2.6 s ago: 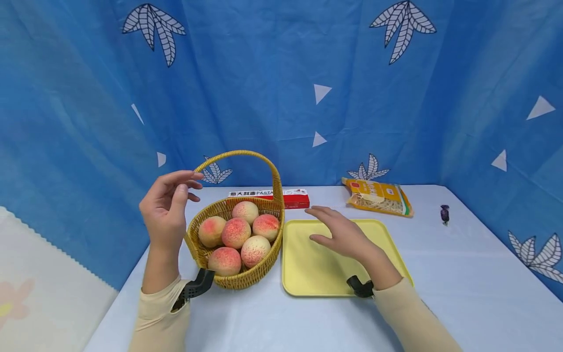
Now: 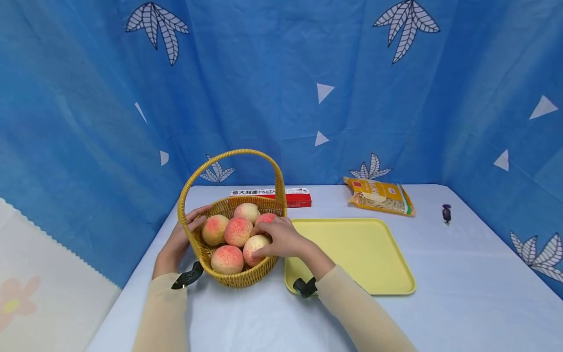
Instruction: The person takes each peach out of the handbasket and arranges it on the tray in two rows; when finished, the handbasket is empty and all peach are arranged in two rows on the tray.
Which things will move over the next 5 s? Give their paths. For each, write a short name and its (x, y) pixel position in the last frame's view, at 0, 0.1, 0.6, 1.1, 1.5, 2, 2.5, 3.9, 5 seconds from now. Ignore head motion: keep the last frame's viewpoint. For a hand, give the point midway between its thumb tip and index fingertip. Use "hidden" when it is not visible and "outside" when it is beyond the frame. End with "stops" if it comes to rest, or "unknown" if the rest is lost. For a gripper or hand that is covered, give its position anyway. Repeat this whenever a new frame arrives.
pink and yellow peach: (257, 250) (256, 250) (255, 249) (255, 246) (259, 238) (279, 223) (301, 216) (305, 230) (309, 231)
right hand: (250, 249) (250, 248) (250, 245) (252, 238) (259, 228) (280, 212) (303, 208) (303, 220) (302, 225)

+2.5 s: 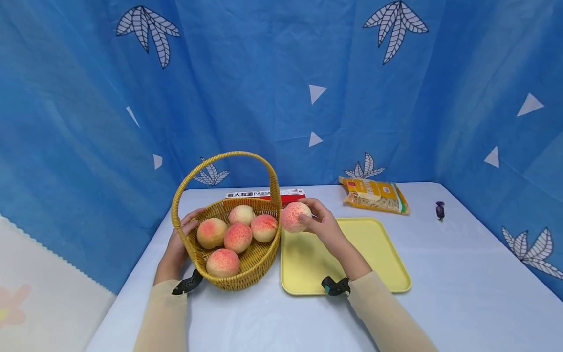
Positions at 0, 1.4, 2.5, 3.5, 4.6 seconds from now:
pink and yellow peach: (296, 217) (300, 231) (304, 232) stops
right hand: (297, 209) (299, 221) (298, 225) (299, 225) (298, 216)

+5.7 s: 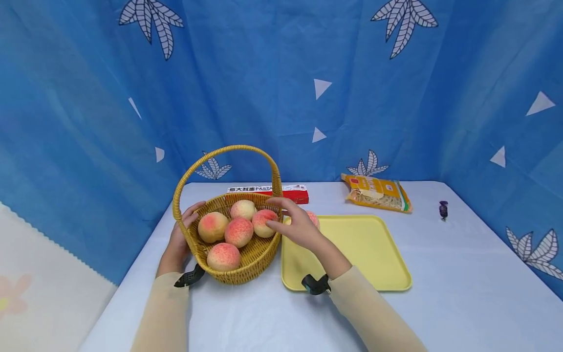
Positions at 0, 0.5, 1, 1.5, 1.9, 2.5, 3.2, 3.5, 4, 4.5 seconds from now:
pink and yellow peach: (238, 232) (238, 232) (238, 232) (238, 234) (238, 233) (238, 230) (244, 222) (255, 222) (269, 219) (294, 210)
right hand: (264, 213) (243, 223) (235, 232) (233, 234) (235, 233) (237, 230) (246, 223) (256, 224) (270, 219) (294, 208)

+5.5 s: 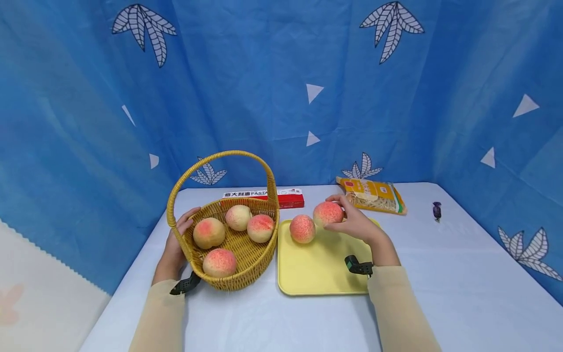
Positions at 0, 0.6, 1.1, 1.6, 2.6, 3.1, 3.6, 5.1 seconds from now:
pink and yellow peach: (328, 215) (332, 224) (331, 228) stops
right hand: (326, 214) (328, 223) (327, 226) (326, 227) (329, 226) (329, 218) (315, 206) (234, 242)

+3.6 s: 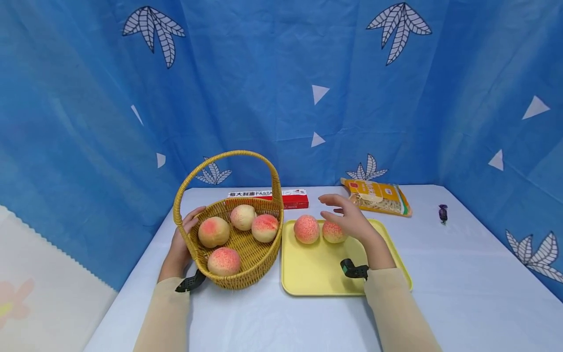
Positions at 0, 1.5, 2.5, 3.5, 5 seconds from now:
pink and yellow peach: (224, 262) (224, 262) (224, 262) (225, 260) (241, 234)
right hand: (320, 207) (239, 241) (219, 258) (223, 261) (240, 233)

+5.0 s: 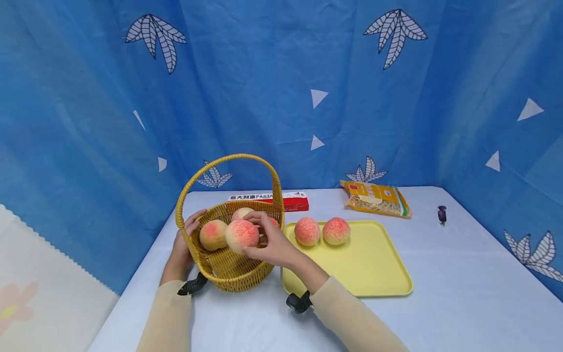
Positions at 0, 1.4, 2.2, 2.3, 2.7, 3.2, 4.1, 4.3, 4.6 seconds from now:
pink and yellow peach: (242, 237) (305, 214) (344, 203) (347, 203) (358, 208) (363, 220) (365, 228) stops
right hand: (241, 235) (306, 209) (345, 196) (348, 197) (360, 201) (365, 212) (365, 219) stops

